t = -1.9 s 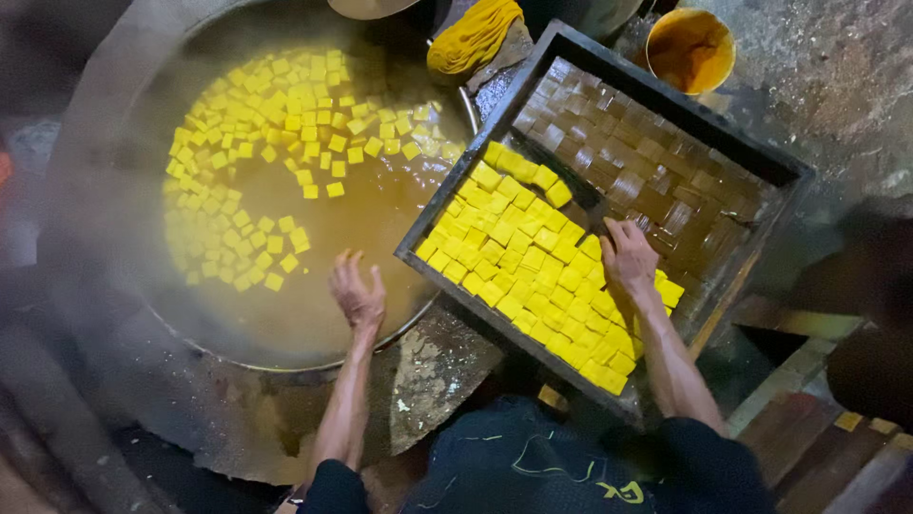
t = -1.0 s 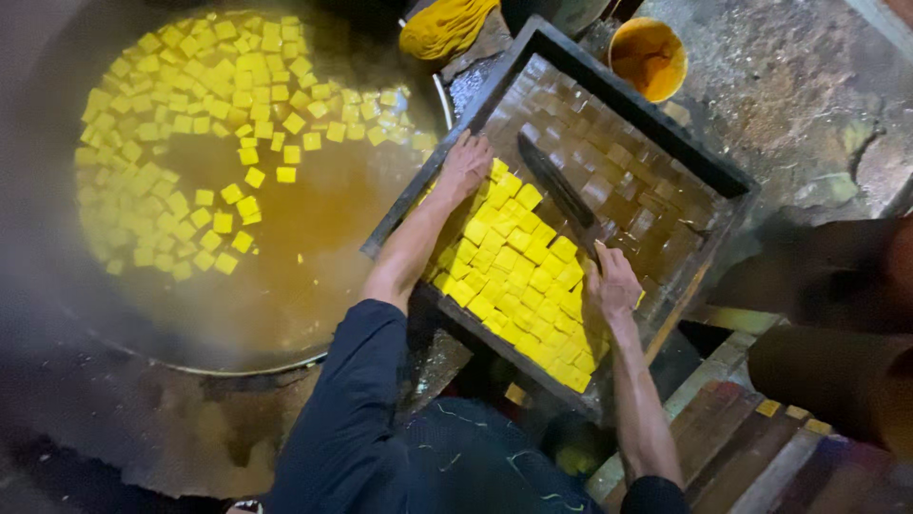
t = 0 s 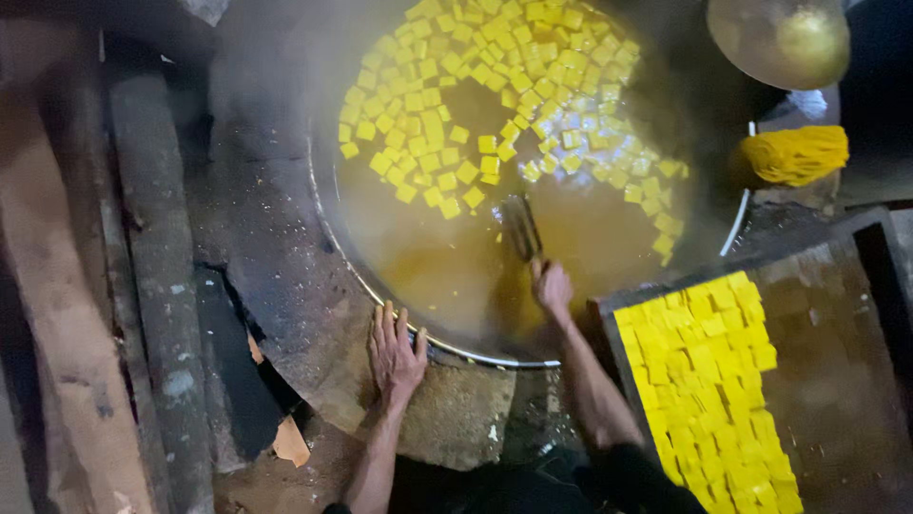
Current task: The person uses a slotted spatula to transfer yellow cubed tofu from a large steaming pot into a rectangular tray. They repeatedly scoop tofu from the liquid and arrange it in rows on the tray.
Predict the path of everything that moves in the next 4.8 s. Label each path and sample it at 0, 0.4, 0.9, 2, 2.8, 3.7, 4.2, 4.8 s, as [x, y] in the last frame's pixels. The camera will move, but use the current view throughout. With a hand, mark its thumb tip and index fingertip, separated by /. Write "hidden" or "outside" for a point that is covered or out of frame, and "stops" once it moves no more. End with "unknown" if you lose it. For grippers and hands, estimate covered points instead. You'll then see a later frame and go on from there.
black slotted spatula: [525, 236] [509, 174] [532, 189] [662, 244] [812, 491] [837, 451] [515, 267] [507, 213]
scoop of yellow tofu cubes: hidden hidden [527, 174] [647, 202] [771, 445] hidden hidden hidden
left hand: [422, 332]/[401, 310] [419, 337]/[398, 313] [421, 339]/[401, 316] [406, 326]/[391, 308] [648, 422]/[654, 393] [613, 374]/[627, 357] [451, 326]/[438, 305] [451, 340]/[435, 320]
right hand: [533, 258]/[544, 265] [523, 192]/[535, 194] [539, 233]/[541, 246] [677, 324]/[679, 323] outside outside [527, 310]/[534, 318] [523, 241]/[535, 237]

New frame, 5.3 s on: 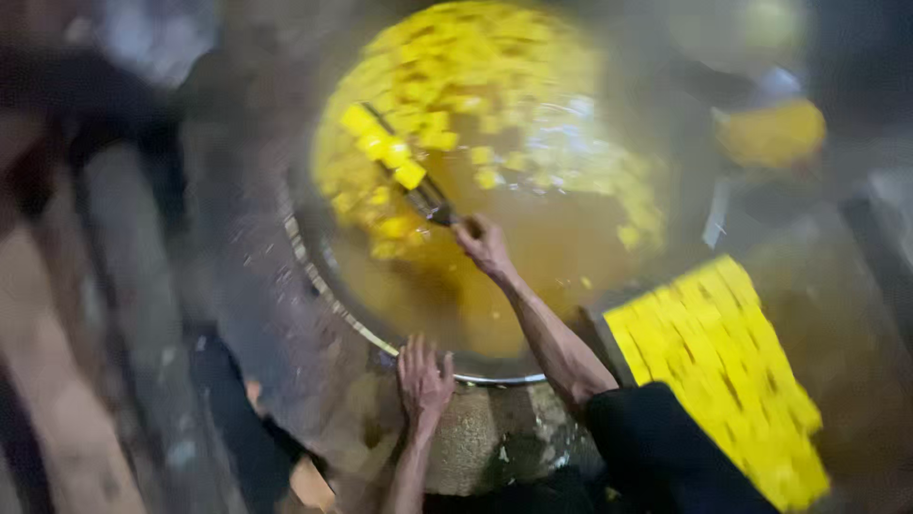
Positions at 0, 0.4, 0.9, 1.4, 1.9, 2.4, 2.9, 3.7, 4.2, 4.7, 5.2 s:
black slotted spatula: [411, 174] [678, 298] outside outside outside outside [518, 242] [514, 141] [556, 220] [579, 105] [657, 205]
scoop of yellow tofu cubes: [382, 146] [663, 257] [860, 483] [825, 459] [811, 426] [817, 458] hidden hidden hidden hidden hidden
scoop of yellow tofu cubes: hidden hidden hidden hidden hidden hidden hidden [521, 106] [557, 213] [581, 81] [658, 184]
left hand: [447, 354]/[431, 340] [448, 341]/[434, 327] [710, 399]/[721, 381] [810, 435]/[816, 417] [837, 473]/[858, 469] [839, 457]/[860, 441] [466, 344]/[447, 325] [479, 354]/[463, 344] [484, 359]/[468, 348] [484, 351]/[468, 339] [479, 347]/[458, 330]
right hand: [456, 228]/[460, 229] [704, 376]/[705, 370] outside outside outside outside [542, 297]/[539, 307] [507, 198]/[510, 201] [553, 264]/[562, 272] [585, 206]/[577, 183] [666, 276]/[671, 278]

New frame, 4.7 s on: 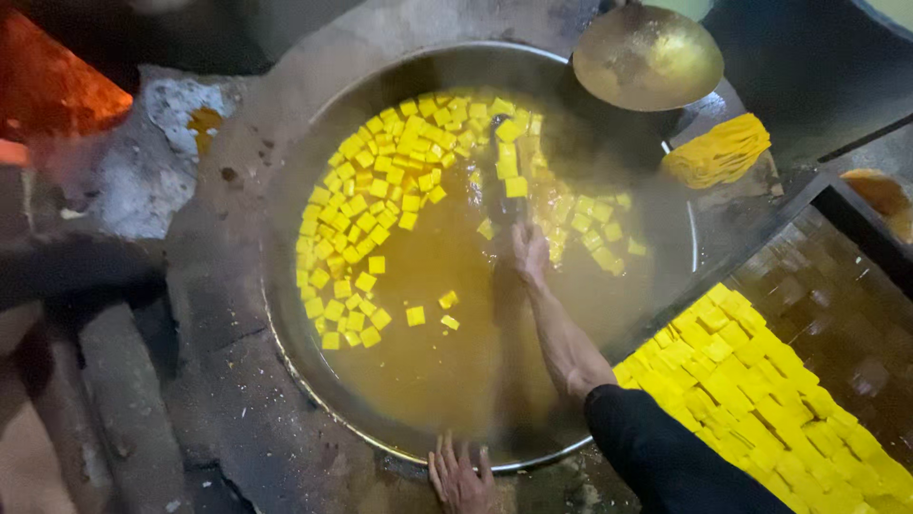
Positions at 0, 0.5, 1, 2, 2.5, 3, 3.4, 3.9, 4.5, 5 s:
black slotted spatula: [511, 183] [622, 260] [831, 389] [860, 369] outside [829, 464] [640, 390] [468, 322] [395, 266] [424, 286]
rectangular wooden tray with woven bottom: [799, 371] [799, 371] [799, 371] [799, 371] [809, 441] [797, 429] [793, 442] [756, 395] stops
scoop of yellow tofu cubes: [509, 160] [617, 238] [807, 352] [716, 313] [733, 332] hidden hidden hidden hidden hidden
scoop of yellow tofu cubes: hidden hidden hidden hidden hidden hidden hidden hidden [380, 238] [426, 275]
left hand: [482, 448]/[463, 437] [475, 445]/[450, 428] [673, 461]/[667, 434] [775, 360]/[772, 331] [591, 352]/[572, 335] [607, 336]/[588, 325] [576, 335]/[562, 322] [464, 422]/[451, 411] [460, 426]/[446, 415] [454, 428]/[451, 422]
right hand: [540, 281]/[531, 256] [652, 332]/[660, 333] [863, 458]/[875, 451] [881, 456]/[902, 457] outside outside outside [509, 360]/[518, 376] [405, 281]/[418, 281] [460, 328]/[471, 324]

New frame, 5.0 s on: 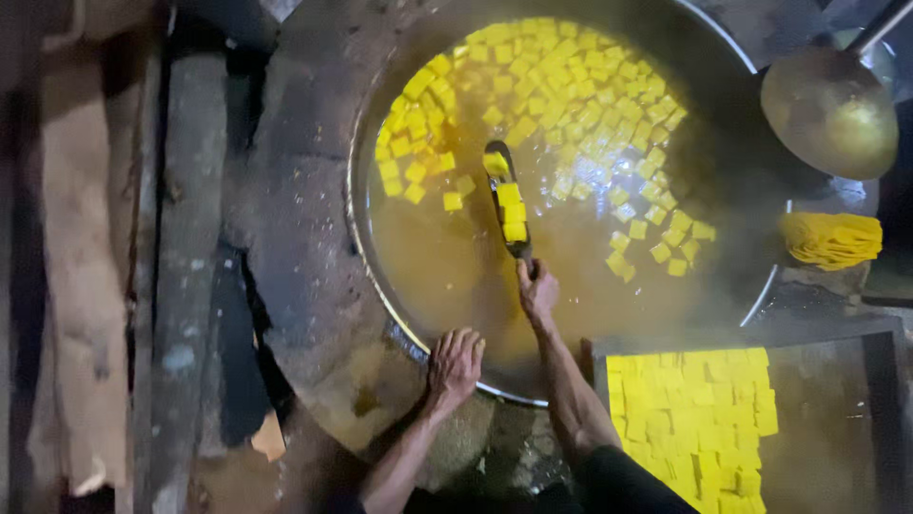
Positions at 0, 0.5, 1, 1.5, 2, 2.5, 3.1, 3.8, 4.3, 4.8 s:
black slotted spatula: [509, 208] [482, 253] [538, 201] [776, 507] outside outside outside [555, 259] [575, 203] [743, 449]
scoop of yellow tofu cubes: [508, 200] [477, 236] [529, 172] [768, 462] [769, 510] outside [762, 508] hidden hidden hidden
yellow tofu cube: hidden hidden hidden hidden hidden hidden hidden hidden [593, 157] [770, 389]
left hand: [481, 343]/[476, 336] [488, 344]/[477, 353] [463, 339]/[466, 327] [561, 366]/[556, 358] [651, 454]/[641, 447] [765, 485]/[794, 491] [725, 496]/[762, 496] [480, 361]/[468, 336] [485, 372]/[470, 349] [459, 331]/[450, 343]
right hand: [521, 263]/[529, 266] [496, 293]/[508, 297] [551, 270]/[558, 274] outside outside outside outside [555, 301]/[547, 318] [561, 246]/[554, 258] outside

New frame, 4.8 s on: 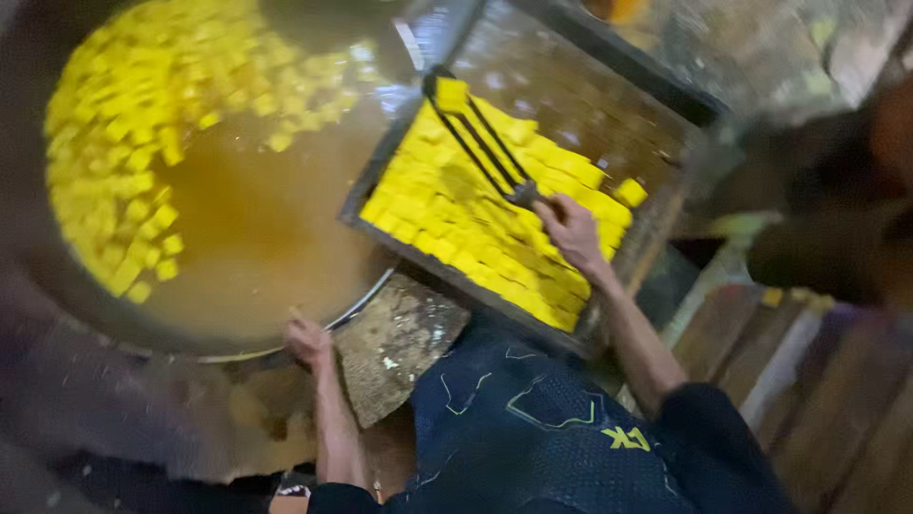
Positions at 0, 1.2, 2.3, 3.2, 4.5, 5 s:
black slotted spatula: [488, 150] [629, 157] [313, 77] [193, 111] [170, 123] [541, 107]
scoop of yellow tofu cubes: hidden hidden hidden [161, 89] [147, 109] [514, 82]
left hand: [292, 305]/[307, 316] [574, 226]/[579, 202] [330, 323]/[307, 322] [331, 318]/[306, 316] [330, 312]/[306, 310] [337, 318]/[322, 315]
right hand: [539, 208]/[542, 207] [646, 227]/[643, 227] [329, 102]/[338, 90] [245, 128]/[258, 131] [261, 156]/[272, 143] [581, 137]/[592, 124]

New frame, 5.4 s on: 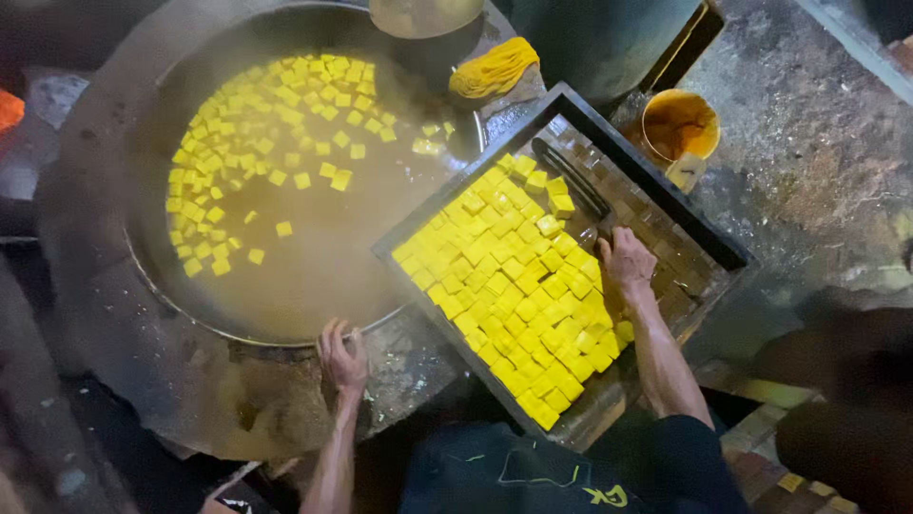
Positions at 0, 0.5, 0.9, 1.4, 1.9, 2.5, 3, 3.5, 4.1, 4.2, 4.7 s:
black slotted spatula: [576, 183] [611, 214] [586, 217] [302, 188] [288, 200] [309, 193] [310, 165] [300, 123] [626, 259] [624, 262] [677, 269]
scoop of yellow tofu cubes: hidden hidden hidden hidden hidden [312, 188] [303, 149] [290, 101] [621, 236] [607, 238] [607, 243]
left hand: [357, 330]/[345, 320] [502, 196]/[499, 176] [511, 203]/[510, 176] [307, 315]/[279, 306] [312, 313]/[287, 306] [316, 315]/[293, 309] [317, 316]/[292, 309] [310, 313]/[285, 312] [364, 282]/[352, 270] [393, 272]/[383, 260] [571, 237]/[574, 221]
right hand: [599, 239]/[613, 232] [618, 278]/[635, 272] [604, 249]/[611, 245] [355, 218]/[360, 225] [302, 216]/[320, 216] [343, 230]/[353, 229] [327, 192]/[332, 189] [344, 172]/[351, 175] [649, 310]/[659, 310] [651, 308]/[665, 306] [693, 329]/[709, 327]

